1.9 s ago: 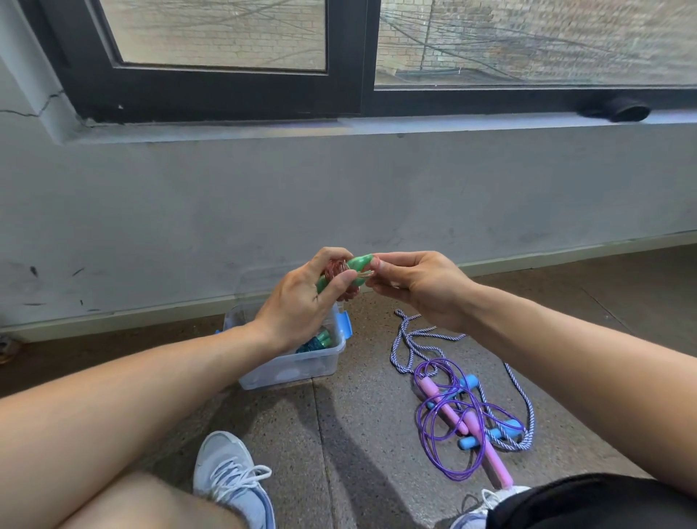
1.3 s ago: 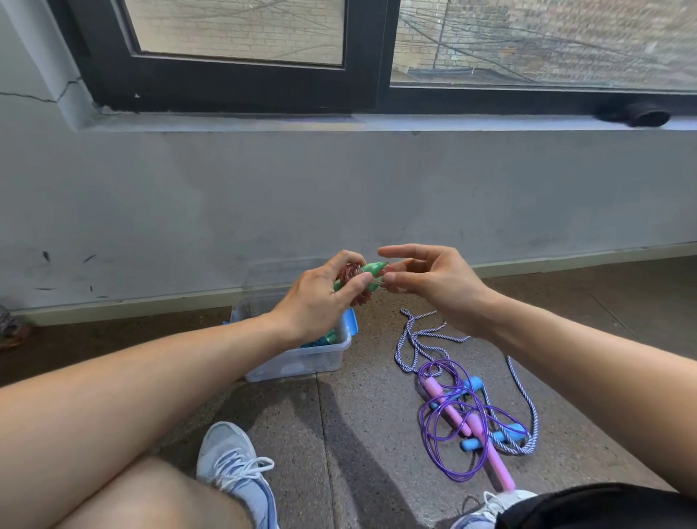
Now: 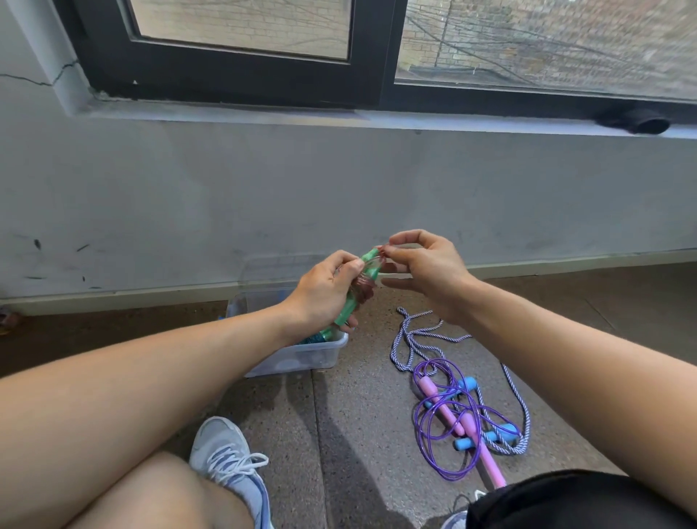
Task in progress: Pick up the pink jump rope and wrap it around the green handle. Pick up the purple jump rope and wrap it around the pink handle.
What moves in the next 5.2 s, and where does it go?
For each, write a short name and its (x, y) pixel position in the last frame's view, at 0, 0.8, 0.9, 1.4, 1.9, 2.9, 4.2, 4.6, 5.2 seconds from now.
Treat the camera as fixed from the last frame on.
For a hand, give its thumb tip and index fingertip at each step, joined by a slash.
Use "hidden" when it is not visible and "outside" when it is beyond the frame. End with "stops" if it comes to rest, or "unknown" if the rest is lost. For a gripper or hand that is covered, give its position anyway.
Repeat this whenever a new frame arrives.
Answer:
pink jump rope with green handles: (359, 286) (333, 269) (331, 270) (313, 293) (309, 304) (278, 336) hidden hidden hidden
left hand: (362, 259)/(366, 274) (321, 252)/(333, 261) (320, 255)/(333, 263) (305, 262)/(305, 273) (274, 253)/(284, 270) (263, 368)/(260, 330) (446, 358)/(441, 339) (434, 376)/(427, 359) (426, 376)/(419, 361)
right hand: (385, 252)/(388, 244) (330, 301)/(336, 309) (331, 302)/(336, 309) (325, 316)/(331, 310) (329, 317)/(330, 308) (278, 343)/(280, 338) (442, 390)/(443, 386) (420, 401)/(432, 372) (437, 395)/(450, 396)

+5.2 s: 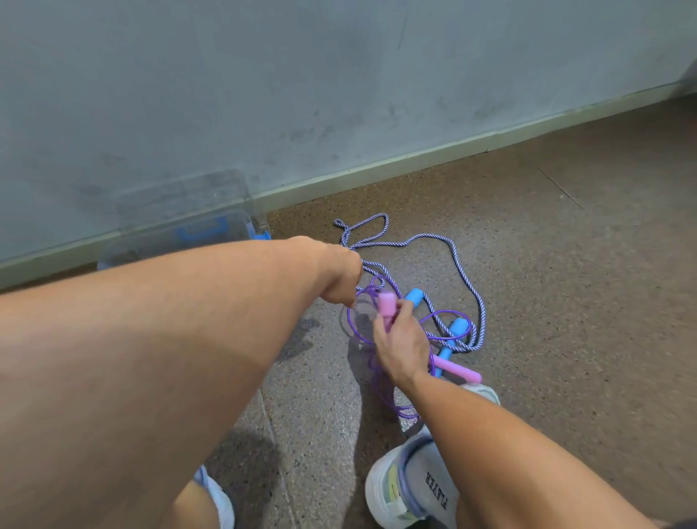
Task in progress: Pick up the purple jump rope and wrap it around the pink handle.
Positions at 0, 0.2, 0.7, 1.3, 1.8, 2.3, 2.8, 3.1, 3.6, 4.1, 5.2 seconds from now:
purple jump rope with pink handles: (397, 338) (411, 354) (404, 344) (274, 215) (70, 336) (177, 298) (73, 335) (51, 353) (91, 374) (5, 344) outside
left hand: (356, 301)/(348, 283) (353, 298)/(347, 279) (318, 293)/(314, 272) (234, 228)/(208, 261) (36, 261)/outside outside outside outside outside outside outside
right hand: (380, 314)/(395, 310) (406, 352)/(418, 346) (394, 328)/(404, 333) (182, 137)/(193, 159) (226, 206)/(253, 206) (397, 113)/(412, 112) (1, 252)/outside outside/(17, 332) (155, 370)/(141, 371) (44, 361)/(52, 333) (51, 279)/(33, 280)

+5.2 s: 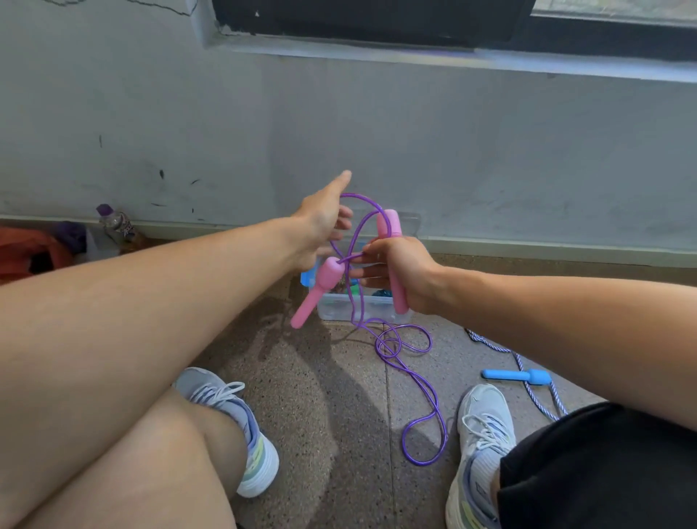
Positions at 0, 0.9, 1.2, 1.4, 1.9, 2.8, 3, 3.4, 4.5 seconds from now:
purple jump rope with pink handles: (359, 278) (355, 268) (364, 269) (362, 268) (371, 251) (362, 210) (357, 249) (378, 301) (362, 268)
left hand: (351, 175)/(355, 217) (365, 234)/(372, 257) (371, 264)/(380, 272) (383, 279)/(384, 278) (380, 267)/(368, 278) (362, 242)/(349, 245) (328, 263)/(325, 249) (376, 327)/(332, 284) (364, 247)/(308, 271)
right hand: (369, 254)/(363, 251) (362, 237)/(367, 253) (367, 240)/(375, 252) (373, 233)/(383, 258) (407, 212)/(414, 235) (380, 263)/(377, 268) (367, 271)/(378, 280) (363, 300)/(385, 266) (379, 247)/(379, 247)

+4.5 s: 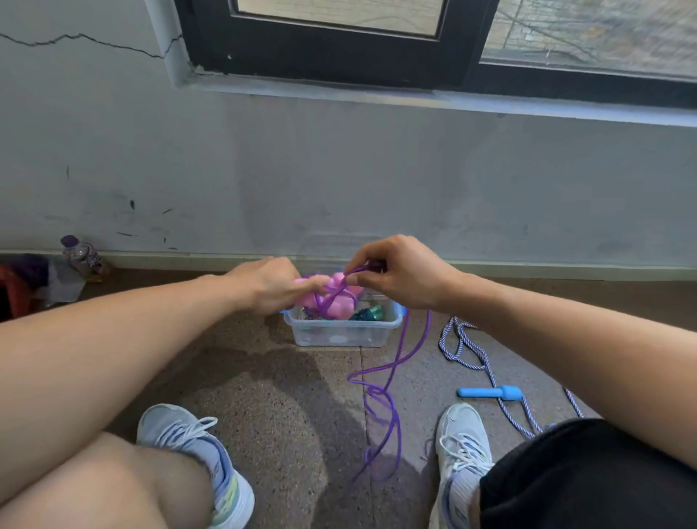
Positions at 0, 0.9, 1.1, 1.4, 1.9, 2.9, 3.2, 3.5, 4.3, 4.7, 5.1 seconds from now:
purple jump rope with pink handles: (332, 297) (275, 229) (295, 248) (346, 285) (360, 242) (356, 294) (365, 251) (298, 226) (366, 280) (333, 234) (322, 280)
left hand: (333, 277)/(279, 300) (239, 219)/(238, 243) (262, 224)/(254, 247) (328, 241)/(298, 277) (326, 209)/(310, 260) (350, 246)/(317, 279) (360, 216)/(320, 267) (283, 194)/(269, 248) (375, 264)/(321, 281) (334, 213)/(309, 263) (324, 241)/(294, 273)
right hand: (348, 277)/(348, 276) (328, 282)/(333, 304) (320, 266)/(339, 285) (358, 228)/(359, 238) (343, 262)/(337, 279) (356, 245)/(368, 257) (371, 283)/(377, 279) (336, 339)/(345, 337) (371, 268)/(373, 280) (324, 316)/(317, 327) (338, 320)/(334, 328)

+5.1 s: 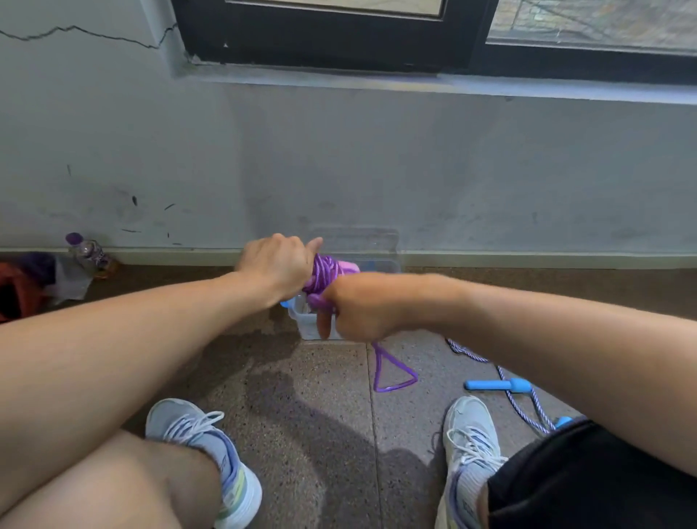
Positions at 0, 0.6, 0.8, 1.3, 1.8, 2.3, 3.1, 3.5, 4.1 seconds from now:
purple jump rope with pink handles: (323, 274) (368, 289) (341, 241) (270, 205) (336, 256) (345, 262) (349, 242) (348, 258) (343, 248)
left hand: (325, 234)/(295, 267) (369, 263)/(322, 277) (331, 208)/(323, 252) (243, 198)/(271, 225) (326, 225)/(289, 261) (357, 276)/(312, 267) (368, 241)/(337, 238) (341, 231)/(338, 240) (349, 227)/(336, 246)
right hand: (340, 315)/(337, 323) (376, 272)/(371, 274) (383, 262)/(400, 275) (353, 263)/(354, 253) (341, 217)/(345, 216) (352, 233)/(353, 236) (362, 220)/(377, 220) (347, 236)/(359, 244) (363, 222)/(355, 228)

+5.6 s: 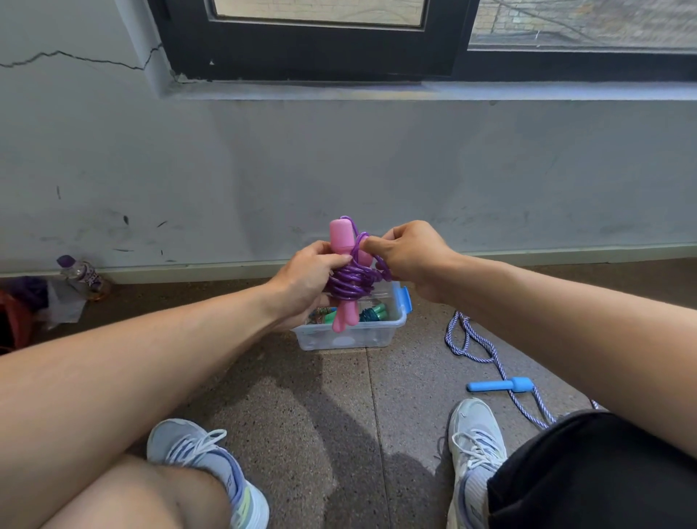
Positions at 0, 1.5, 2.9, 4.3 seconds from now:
purple jump rope with pink handles: (351, 276) (345, 283) (345, 304) (362, 282)
left hand: (350, 260)/(351, 256) (360, 268)/(365, 249) (344, 237)/(358, 265) (355, 248)/(328, 256)
right hand: (357, 242)/(372, 256) (377, 267)/(357, 265) (356, 273)/(363, 275) (372, 311)/(384, 318)

